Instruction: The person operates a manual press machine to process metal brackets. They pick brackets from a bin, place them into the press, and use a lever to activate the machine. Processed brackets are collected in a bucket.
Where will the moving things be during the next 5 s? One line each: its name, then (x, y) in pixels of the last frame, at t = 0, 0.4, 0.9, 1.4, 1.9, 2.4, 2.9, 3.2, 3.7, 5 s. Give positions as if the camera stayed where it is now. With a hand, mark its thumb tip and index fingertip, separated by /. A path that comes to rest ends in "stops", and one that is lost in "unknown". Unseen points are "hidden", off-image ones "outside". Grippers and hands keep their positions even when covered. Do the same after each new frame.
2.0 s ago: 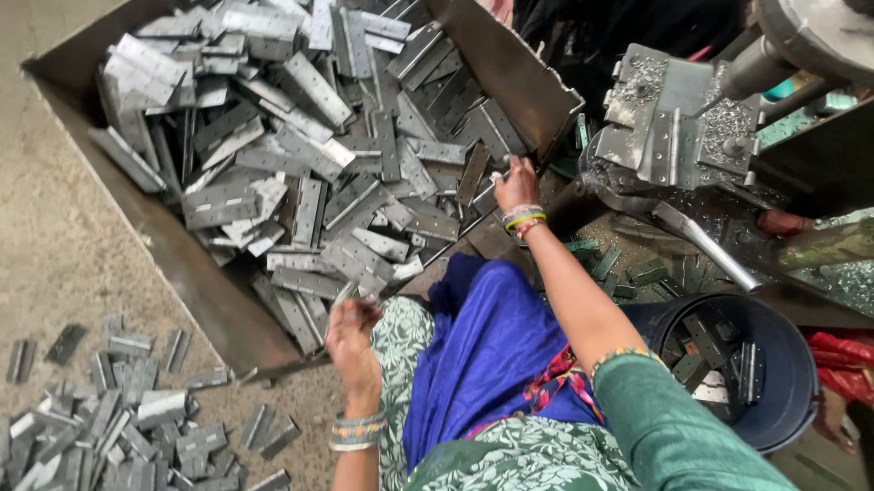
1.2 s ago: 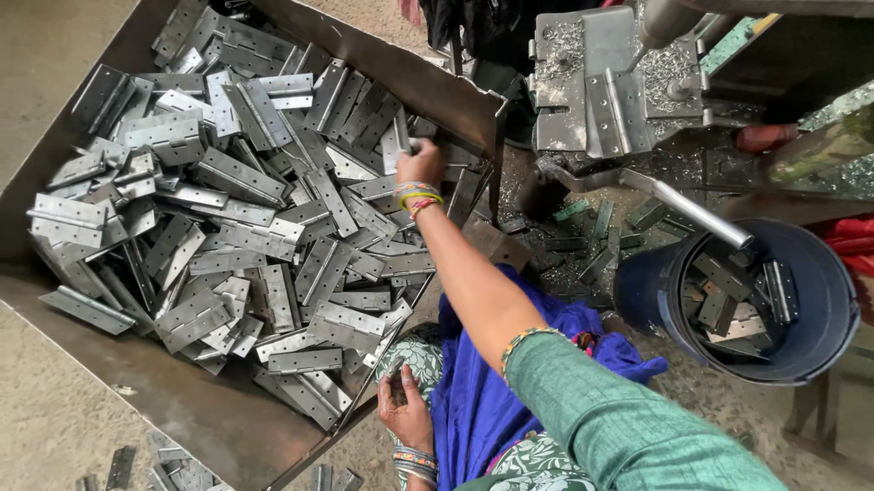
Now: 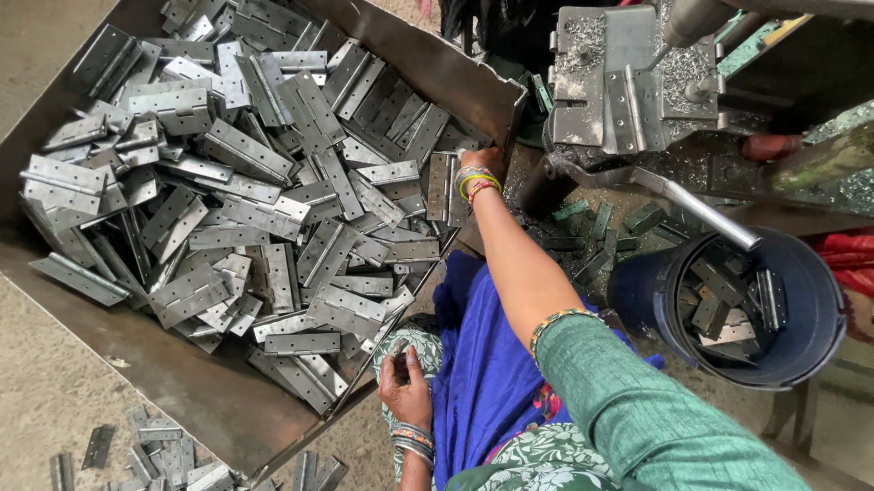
steel hinge with drilled holes: (440, 187) (441, 195) (434, 189) (458, 144) (433, 201) stops
grey rubber finger cap: hidden hidden hidden hidden hidden (473, 188) (494, 218) (481, 272) (478, 308) (524, 363)
left hand: (411, 350)/(407, 350) (423, 334)/(416, 338) (423, 309)/(411, 308) (425, 336)/(414, 334) (423, 342)/(415, 342) (421, 343)/(414, 346) (417, 337)/(407, 336) (452, 299)/(408, 273) (469, 317)/(414, 277) (503, 390)/(484, 345)
right hand: (469, 150)/(488, 150) (450, 161)/(474, 141) (445, 170)/(450, 153) (457, 120)/(461, 126) (458, 187)/(462, 170) (475, 185)/(465, 174) (516, 212)/(493, 196) (508, 263)/(489, 247) (510, 298)/(484, 286) (501, 382)/(505, 377)

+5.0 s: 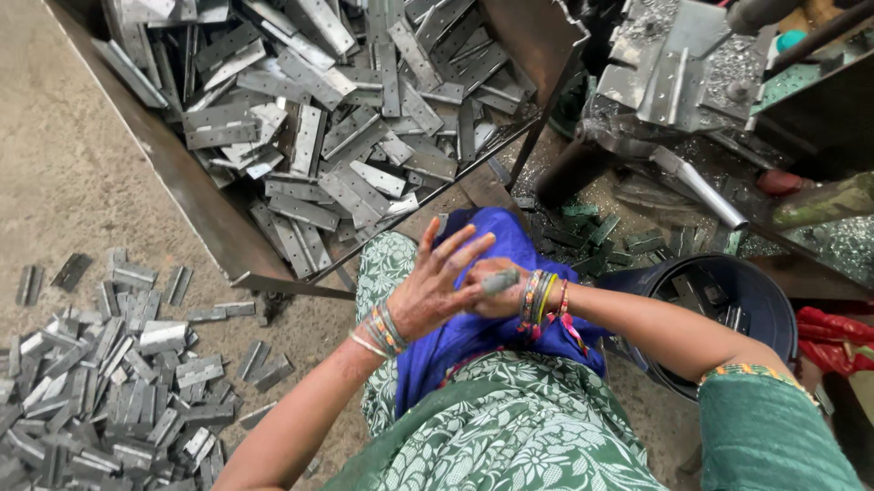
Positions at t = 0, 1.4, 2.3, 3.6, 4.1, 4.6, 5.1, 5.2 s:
grey rubber finger cap: (497, 282) (446, 249) (358, 216) (363, 216) (418, 250) (486, 326) hidden hidden
left hand: (471, 292)/(472, 233) (453, 248)/(391, 202) (357, 224)/(383, 194) (365, 228)/(402, 164) (408, 241)/(434, 196) (490, 314)/(471, 227) (382, 243)/(378, 215) (360, 238)/(353, 218)
right hand: (469, 303)/(474, 300) (445, 255)/(447, 229) (454, 197)/(457, 170) (478, 172)/(471, 154) (482, 213)/(470, 198) (463, 254)/(467, 249) (435, 255)/(432, 218) (445, 208)/(446, 175)

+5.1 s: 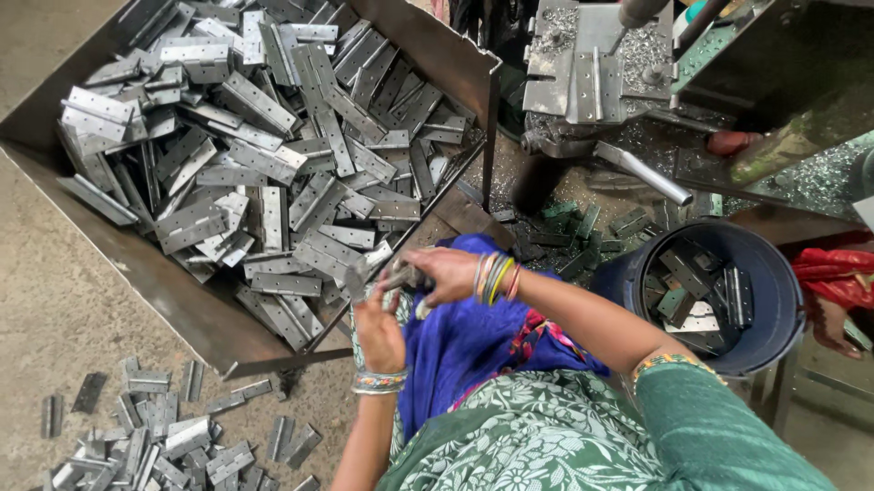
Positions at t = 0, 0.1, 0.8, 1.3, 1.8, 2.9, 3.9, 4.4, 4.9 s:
steel hinge with drilled holes: (444, 132) (444, 132) (426, 112) (414, 100) hidden (382, 80) stops
left hand: (363, 296)/(356, 270) (344, 296)/(334, 278) (381, 306)/(368, 296) (386, 299)/(377, 291) stops
right hand: (419, 295)/(407, 260) (418, 247)/(413, 215) (448, 148)/(443, 109) (444, 103)/(447, 103) unknown

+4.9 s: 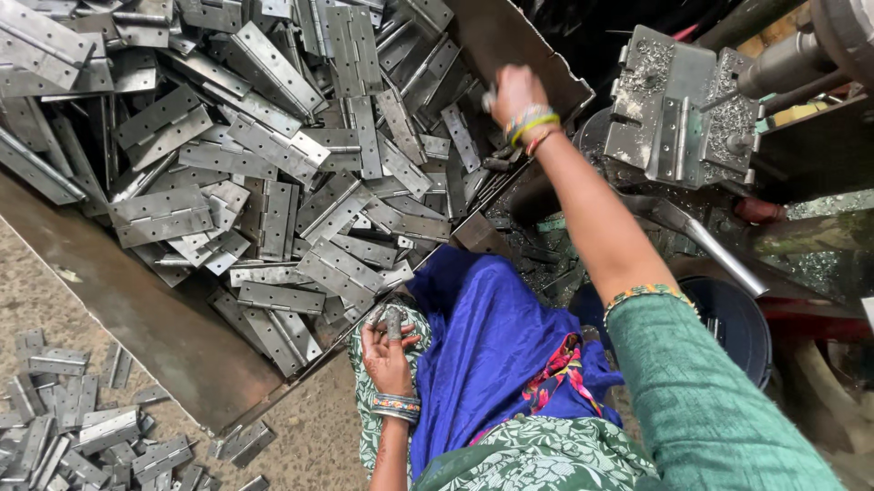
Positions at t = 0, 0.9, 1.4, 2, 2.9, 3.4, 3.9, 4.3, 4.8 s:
left hand: (393, 327)/(385, 316) (395, 325)/(385, 313) (392, 325)/(381, 312) (379, 325)/(378, 308) (475, 434)/(415, 365) (490, 450)/(443, 377) (390, 372)/(405, 312) (386, 389)/(407, 309) (350, 411)/(424, 344)
right hand: (491, 88)/(499, 81) (501, 121)/(499, 112) (518, 125)/(506, 117) (537, 157)/(520, 138) (514, 322)/(498, 298) (536, 365)/(519, 345) (559, 297)/(542, 273) (551, 298)/(539, 283) (549, 293)/(537, 280)

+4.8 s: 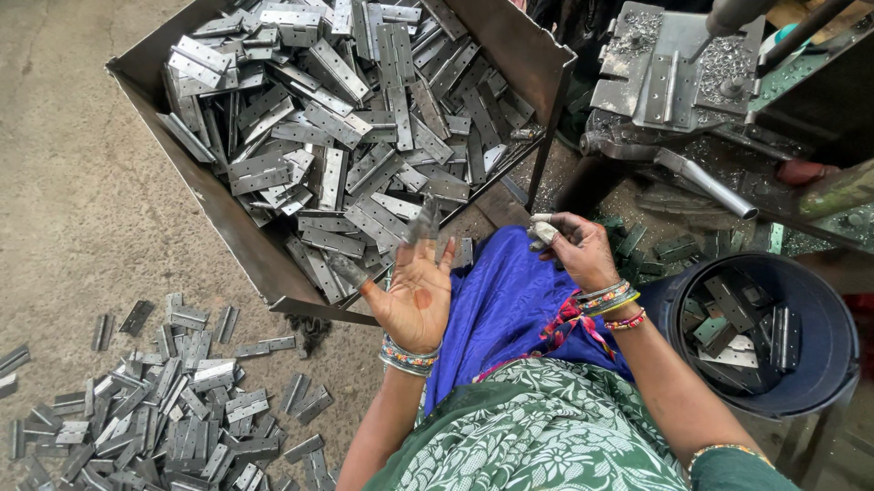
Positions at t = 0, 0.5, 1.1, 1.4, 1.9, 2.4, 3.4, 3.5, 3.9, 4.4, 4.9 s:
left hand: (347, 273)/(406, 227) (347, 276)/(418, 218) (451, 313)/(474, 281) (493, 342)/(489, 288) (398, 267)/(416, 231) (355, 248)/(408, 218) (378, 268)/(438, 231) (388, 265)/(440, 230) (427, 276)/(437, 226) (330, 273)/(390, 220) (336, 256)/(404, 201)
right hand: (543, 228)/(535, 220) (533, 226)/(526, 217) (477, 292)/(479, 279) (475, 286)/(479, 277) (521, 144)/(524, 136) (520, 128)/(518, 123) (529, 155)/(489, 140) (518, 159)/(486, 152) (475, 213)/(465, 205) (498, 134)/(506, 123) (467, 198)/(448, 179)

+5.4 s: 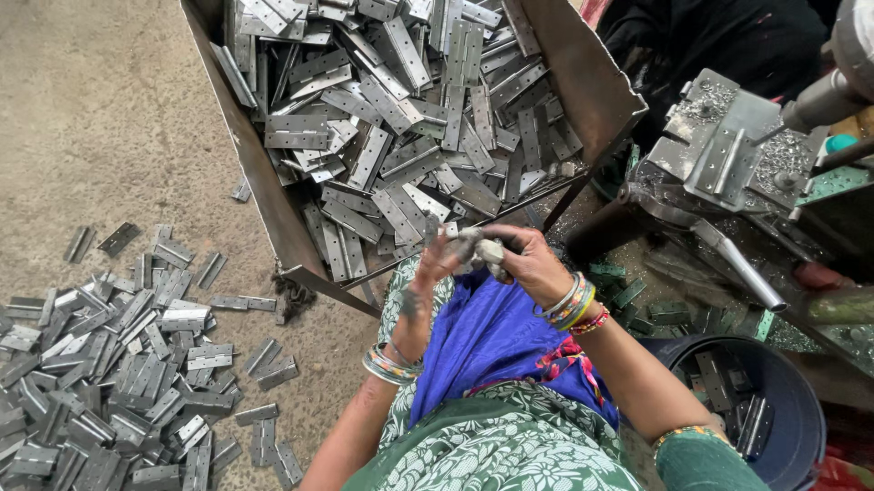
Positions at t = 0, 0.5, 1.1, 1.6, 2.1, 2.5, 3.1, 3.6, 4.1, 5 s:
left hand: (391, 285)/(437, 227) (396, 280)/(452, 229) (478, 304)/(489, 255) (458, 301)/(477, 261) (438, 262)/(479, 244) (451, 242)/(460, 250) (426, 230)/(460, 216) (413, 242)/(437, 220) (462, 244)/(485, 227) (480, 217)/(450, 206)
right hand: (493, 240)/(478, 233) (541, 219)/(523, 189) (500, 257)/(500, 230) (507, 270)/(494, 248) (607, 228)/(592, 213) (643, 277)/(651, 262) (512, 249)/(507, 230) (549, 177)/(559, 167) (550, 193)/(547, 181) (624, 268)/(634, 243)

